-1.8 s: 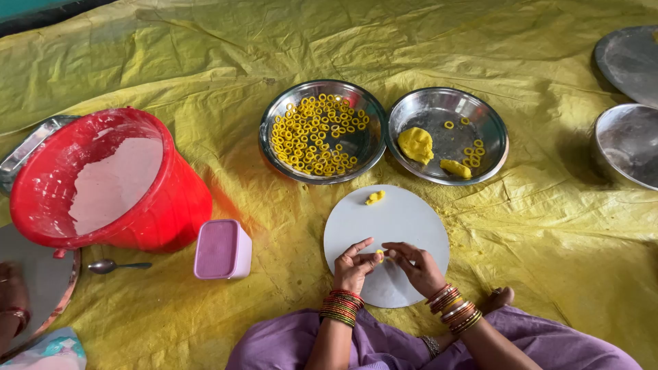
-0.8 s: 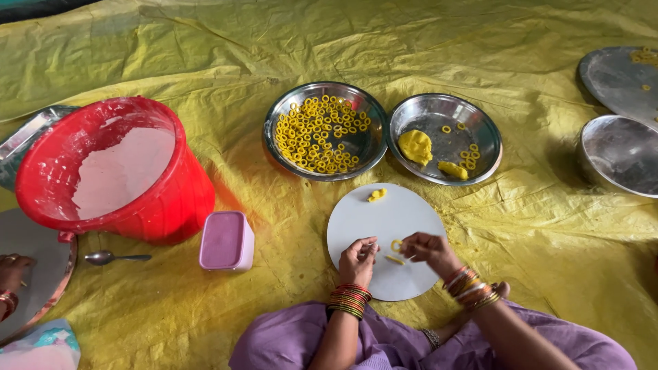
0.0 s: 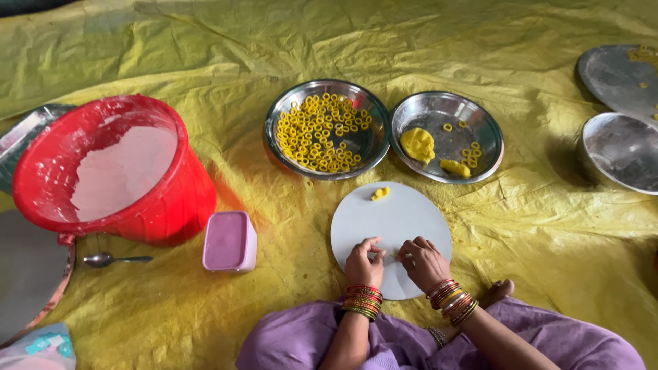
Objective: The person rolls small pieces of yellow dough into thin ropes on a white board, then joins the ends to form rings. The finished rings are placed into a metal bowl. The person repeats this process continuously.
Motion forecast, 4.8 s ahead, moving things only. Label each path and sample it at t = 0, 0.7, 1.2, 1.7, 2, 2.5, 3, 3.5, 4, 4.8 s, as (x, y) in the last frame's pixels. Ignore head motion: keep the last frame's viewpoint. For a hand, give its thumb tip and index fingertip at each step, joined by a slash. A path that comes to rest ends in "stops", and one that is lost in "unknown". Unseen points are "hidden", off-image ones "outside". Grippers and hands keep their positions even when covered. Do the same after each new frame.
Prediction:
small yellow dough lump: (380, 192) (377, 214) (389, 247) (372, 239) (376, 241) (383, 204) (384, 190) stops
left hand: (384, 251)/(379, 239) (370, 238)/(363, 231) (376, 241)/(382, 240) (361, 238)/(365, 236) (364, 241)/(368, 237) (366, 237)/(366, 230) (370, 240)/(375, 236) (371, 244)/(376, 236) (331, 235)/(323, 225) (341, 242)/(326, 229)
right hand: (403, 259)/(402, 255) (378, 219)/(377, 212) (415, 237)/(406, 233) (394, 255)/(389, 246) (400, 252)/(400, 241) (392, 210)/(385, 199) (396, 235)/(400, 207) (412, 260)/(402, 246) (366, 254)/(398, 225) (376, 264)/(404, 242)

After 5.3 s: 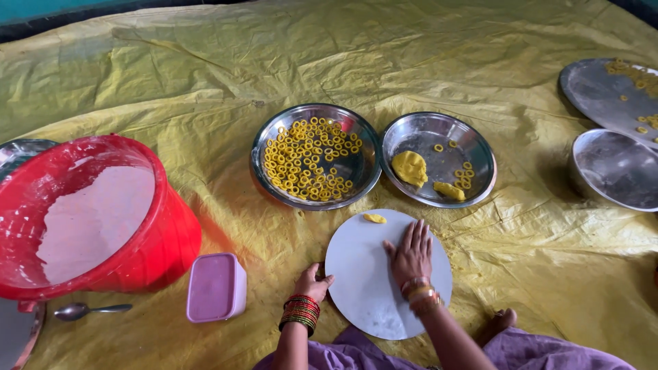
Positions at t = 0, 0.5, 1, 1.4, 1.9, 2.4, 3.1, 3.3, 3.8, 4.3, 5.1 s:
yellow dough rope: hidden hidden (412, 289) (416, 287) (422, 284) (427, 282) (394, 283) (393, 277) (388, 263) (387, 268) hidden
right hand: (386, 240)/(413, 220) (401, 283)/(402, 275) (421, 253)/(430, 239) (333, 297)/(361, 260) (338, 294)/(363, 254) (369, 263)/(396, 234) (395, 246)/(404, 228) (348, 298)/(379, 264) (379, 239)/(412, 215) (378, 243)/(411, 218) (333, 297)/(360, 258)

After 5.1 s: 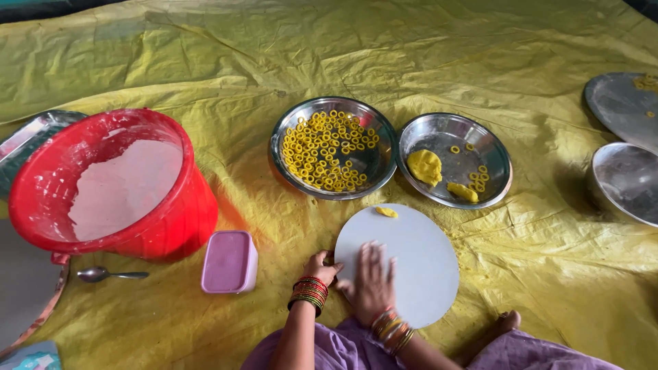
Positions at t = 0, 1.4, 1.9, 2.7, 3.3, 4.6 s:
yellow dough rope: hidden (396, 271) (401, 252) (389, 260) (396, 271) hidden
right hand: (341, 281)/(369, 246) (353, 279)/(386, 253) (372, 271)/(405, 248) (369, 272)/(380, 262) (397, 262)/(393, 260) (405, 225)/(440, 210)

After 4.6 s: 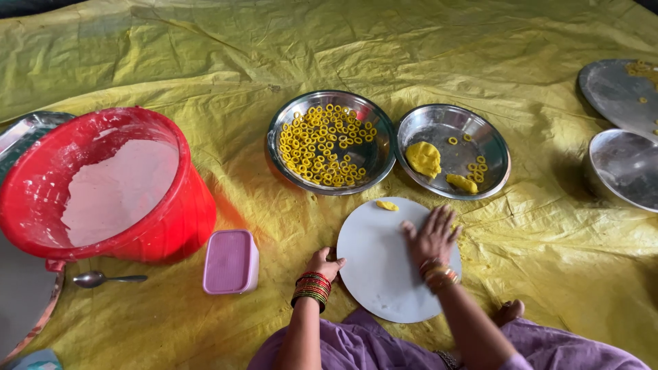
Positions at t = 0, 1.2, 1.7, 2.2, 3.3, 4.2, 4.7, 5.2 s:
yellow dough rope: hidden hidden hidden (406, 279) (399, 263) (408, 236) (407, 233) (385, 274)
right hand: (405, 220)/(439, 204) (369, 236)/(401, 212) (358, 245)/(389, 219) (350, 252)/(377, 222) (380, 300)/(411, 267) (396, 243)/(431, 224) (397, 239)/(432, 219) (352, 304)/(373, 264)

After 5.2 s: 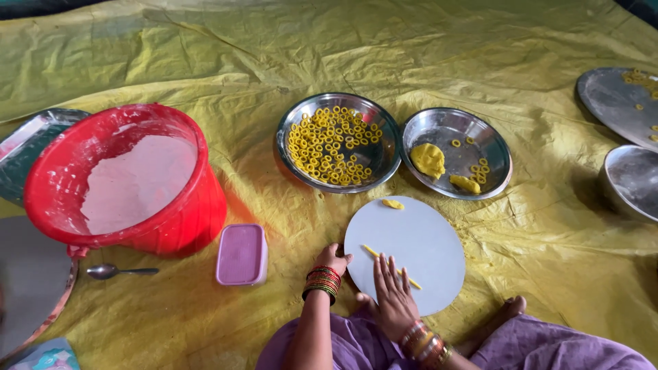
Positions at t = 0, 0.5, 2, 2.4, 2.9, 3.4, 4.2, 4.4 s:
yellow dough rope: (391, 267) (386, 271) (376, 266) (380, 270) (379, 261) (388, 271) stops
left hand: (352, 255)/(335, 244) (349, 255)/(336, 246) (349, 253)/(351, 251) (334, 245)/(337, 245) (380, 267)/(377, 255) (358, 250)/(360, 238) (350, 251)/(342, 243) (354, 253)/(341, 245)
right hand: (359, 296)/(379, 258) (337, 289)/(359, 251) (383, 291)/(393, 265) (393, 288)/(403, 266) (380, 274)/(378, 266) (403, 208)/(404, 201) (412, 209)/(411, 193) (412, 220)/(414, 202)

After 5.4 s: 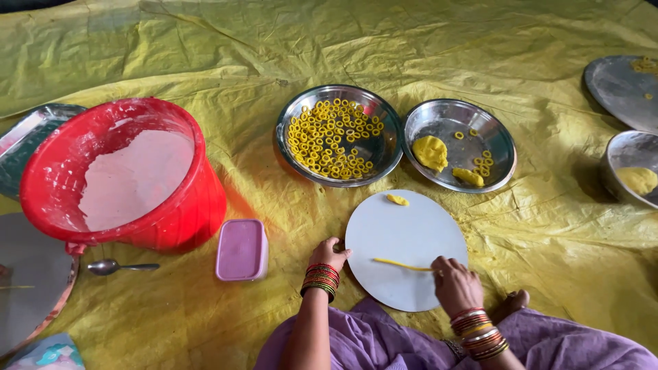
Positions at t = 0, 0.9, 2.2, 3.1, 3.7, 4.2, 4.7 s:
yellow dough rope: (407, 266) (414, 268) (416, 270) (420, 252) (415, 241) (410, 252) (413, 254)
right hand: (437, 273)/(434, 268) (363, 310)/(390, 262) (377, 311)/(397, 269) (366, 252)/(385, 221) (382, 259)/(404, 229) (372, 286)/(394, 249) (369, 283)/(392, 250)

